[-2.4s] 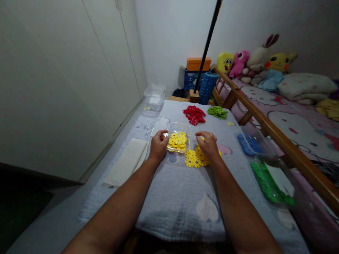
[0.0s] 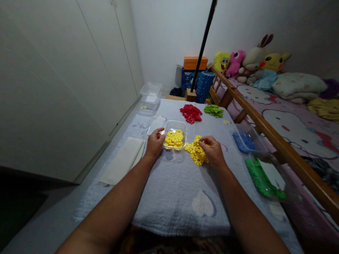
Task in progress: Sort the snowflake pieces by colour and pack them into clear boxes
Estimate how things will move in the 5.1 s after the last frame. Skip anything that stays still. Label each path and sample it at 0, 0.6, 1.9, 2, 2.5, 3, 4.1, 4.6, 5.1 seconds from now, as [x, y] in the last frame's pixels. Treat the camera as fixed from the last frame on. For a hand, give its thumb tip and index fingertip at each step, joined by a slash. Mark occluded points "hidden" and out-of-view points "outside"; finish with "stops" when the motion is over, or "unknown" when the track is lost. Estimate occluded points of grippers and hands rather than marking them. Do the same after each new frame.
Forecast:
yellow snowflake piece: [197, 142] [178, 134] hidden hidden hidden hidden hidden hidden hidden
yellow snowflake piece: hidden hidden [191, 138] [192, 134] [179, 139] hidden hidden hidden hidden
yellow snowflake piece: hidden hidden hidden hidden hidden hidden [191, 135] [178, 139] hidden
right hand: [199, 142]/[199, 143] [182, 135]/[179, 135] [193, 137]/[194, 138] [194, 134]/[195, 136] [183, 141]/[181, 141] [192, 136]/[188, 134] [194, 133]/[195, 135] [180, 141]/[180, 142] [189, 136]/[187, 134]

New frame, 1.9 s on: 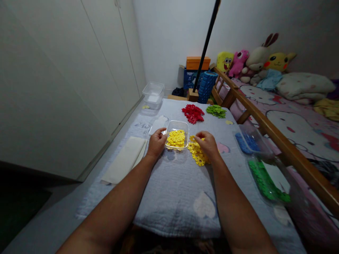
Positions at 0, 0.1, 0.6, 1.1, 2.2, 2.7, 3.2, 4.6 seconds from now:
yellow snowflake piece: [193, 138] [194, 134] [181, 139] hidden hidden hidden hidden hidden
yellow snowflake piece: hidden hidden hidden hidden [193, 135] [179, 139] hidden hidden
right hand: [195, 137]/[195, 139] [196, 134]/[197, 136] [184, 141]/[183, 141] [194, 136]/[190, 135] [196, 134]/[197, 136] [182, 141]/[182, 142] [191, 136]/[189, 134] [198, 146]/[200, 140]

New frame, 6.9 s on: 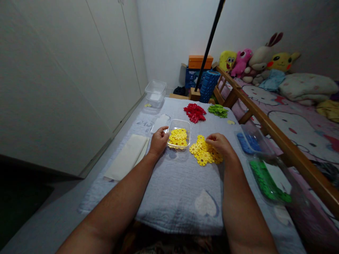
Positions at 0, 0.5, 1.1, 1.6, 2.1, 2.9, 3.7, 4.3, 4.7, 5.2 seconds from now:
yellow snowflake piece: [205, 143] [185, 136] hidden hidden hidden hidden hidden hidden hidden hidden
yellow snowflake piece: hidden hidden hidden [194, 148] [195, 146] [195, 131] hidden hidden hidden hidden
yellow snowflake piece: hidden hidden hidden hidden hidden hidden hidden [200, 144] [199, 141] [189, 134]
right hand: [206, 141]/[206, 143] [188, 135]/[188, 137] [190, 134]/[187, 132] [196, 149]/[196, 144] [197, 144]/[198, 143] [199, 131]/[200, 134] [191, 134]/[188, 132] [200, 147]/[200, 143] [199, 141]/[201, 141] [193, 133]/[194, 134]

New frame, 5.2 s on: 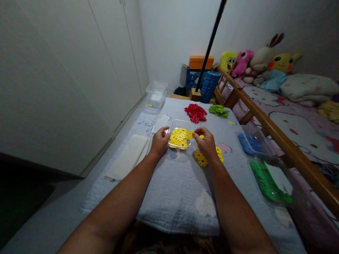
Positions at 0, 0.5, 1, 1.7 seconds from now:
right hand: [194, 134]/[195, 135] [187, 135]/[185, 135] [203, 131]/[200, 130] [209, 141]/[207, 138]

